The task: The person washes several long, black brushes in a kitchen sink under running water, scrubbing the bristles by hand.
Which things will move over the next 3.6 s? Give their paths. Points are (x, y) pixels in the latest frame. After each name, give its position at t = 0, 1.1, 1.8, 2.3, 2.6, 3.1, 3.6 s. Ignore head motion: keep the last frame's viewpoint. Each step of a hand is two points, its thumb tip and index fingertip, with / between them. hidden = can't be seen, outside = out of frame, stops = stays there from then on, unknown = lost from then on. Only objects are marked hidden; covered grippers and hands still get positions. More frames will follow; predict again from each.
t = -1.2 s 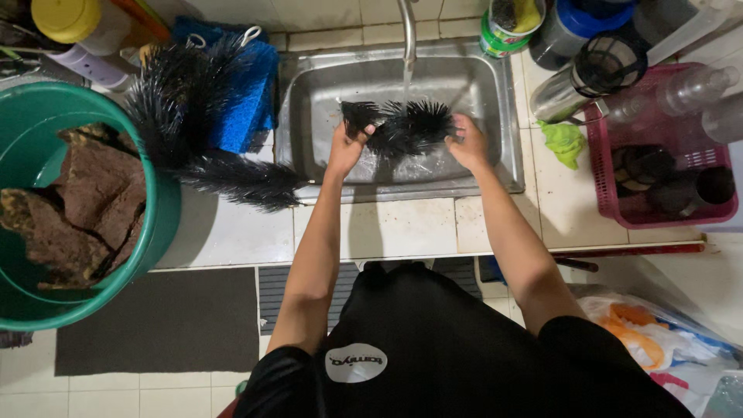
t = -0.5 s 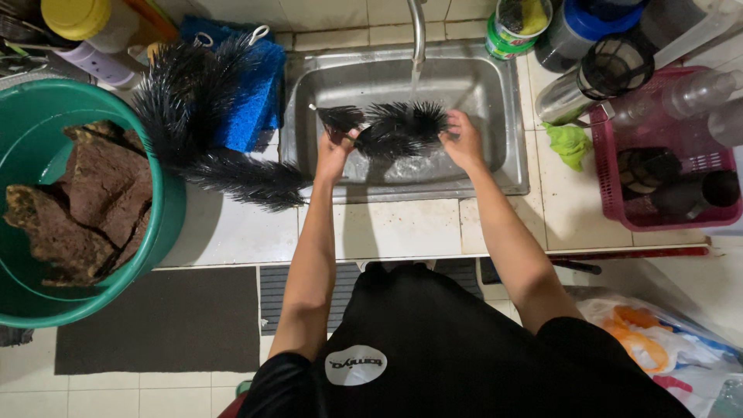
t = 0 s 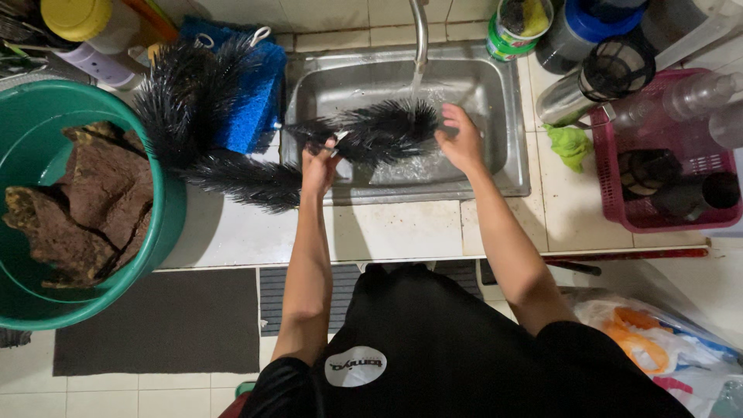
long black bristle brush: (374, 131) (374, 123) (400, 110) (395, 104) (367, 115) (336, 130) (328, 130)
left hand: (333, 141)/(328, 131) (327, 142)/(329, 136) (356, 122)/(361, 118) (355, 113)/(361, 112) (329, 123)/(331, 125) (300, 140)/(277, 132) (294, 143)/(271, 128)
right hand: (442, 136)/(447, 108) (420, 131)/(422, 114) (455, 116)/(459, 95) (454, 110)/(464, 89) (469, 44)/(465, 39) unknown

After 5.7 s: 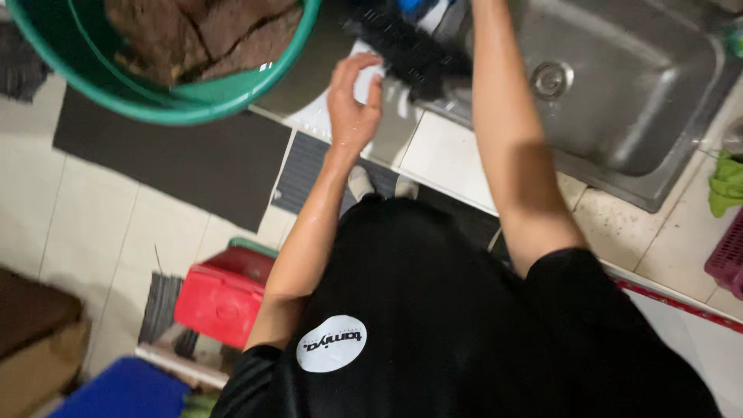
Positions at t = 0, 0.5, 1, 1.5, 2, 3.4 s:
left hand: (375, 79)/(376, 64) (342, 95)/(345, 86) (408, 96)/(414, 90) (537, 106)/(541, 102) (518, 91)/(522, 88) (504, 105)/(507, 94)

